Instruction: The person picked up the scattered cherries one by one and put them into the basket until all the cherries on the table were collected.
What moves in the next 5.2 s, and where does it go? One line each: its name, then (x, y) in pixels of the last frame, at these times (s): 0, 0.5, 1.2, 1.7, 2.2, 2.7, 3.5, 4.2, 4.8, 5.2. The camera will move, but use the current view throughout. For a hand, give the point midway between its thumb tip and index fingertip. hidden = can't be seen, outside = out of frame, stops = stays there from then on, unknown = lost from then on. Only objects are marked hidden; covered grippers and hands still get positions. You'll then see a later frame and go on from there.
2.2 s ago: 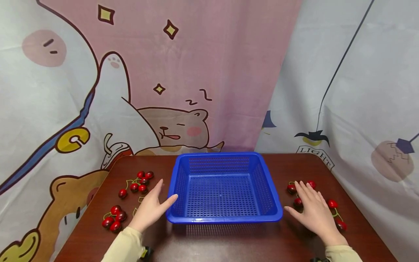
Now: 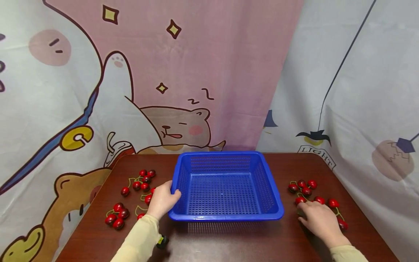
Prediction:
pair of red cherries: hidden hidden (302, 206) (303, 202) (285, 179) (261, 169) (237, 174) (234, 182) (240, 181) (240, 181)
right hand: (302, 217) (301, 216) (303, 210) (304, 191) (288, 169) (263, 159) (237, 166) (237, 174) (237, 171) (241, 164)

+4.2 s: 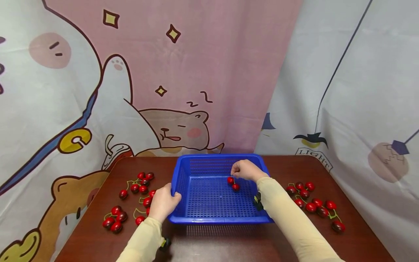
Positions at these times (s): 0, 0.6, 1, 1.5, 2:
right hand: (236, 176) (235, 173) (240, 166) (262, 164) (289, 171)

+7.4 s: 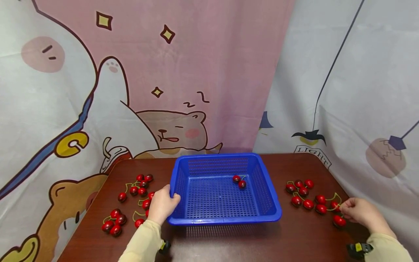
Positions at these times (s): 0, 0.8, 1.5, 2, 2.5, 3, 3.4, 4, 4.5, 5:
pair of red cherries: (337, 213) (320, 197) (294, 177) (273, 166) (253, 166) (244, 180) (243, 188) (244, 197) (246, 199) (246, 193)
right hand: (346, 212) (332, 191) (308, 172) (285, 161) (263, 160) (249, 172) (247, 179) (249, 187) (248, 188) (248, 183)

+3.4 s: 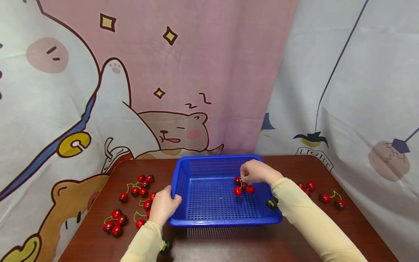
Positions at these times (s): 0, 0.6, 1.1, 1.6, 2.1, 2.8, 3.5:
pair of red cherries: (244, 190) (245, 198) (248, 200) (247, 195) stops
right hand: (248, 180) (250, 189) (249, 190) (249, 185) (260, 177) (287, 173) (318, 175)

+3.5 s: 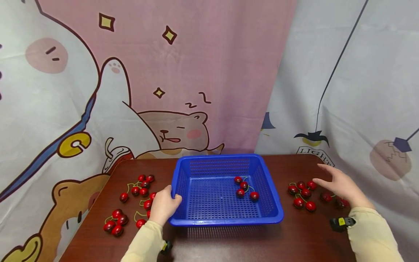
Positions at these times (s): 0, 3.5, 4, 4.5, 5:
pair of red cherries: (334, 200) hidden hidden hidden (310, 177)

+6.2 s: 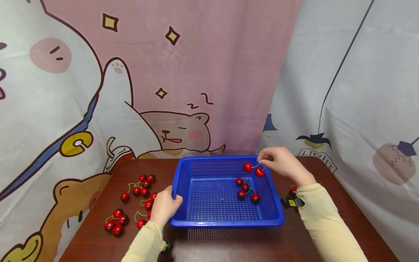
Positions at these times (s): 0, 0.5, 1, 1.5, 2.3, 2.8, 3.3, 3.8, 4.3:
pair of red cherries: (254, 170) (242, 183) (240, 196) (242, 205) stops
right hand: (262, 163) (248, 175) (245, 188) (245, 196) (244, 196) (243, 184) (258, 175) (280, 172) (293, 179)

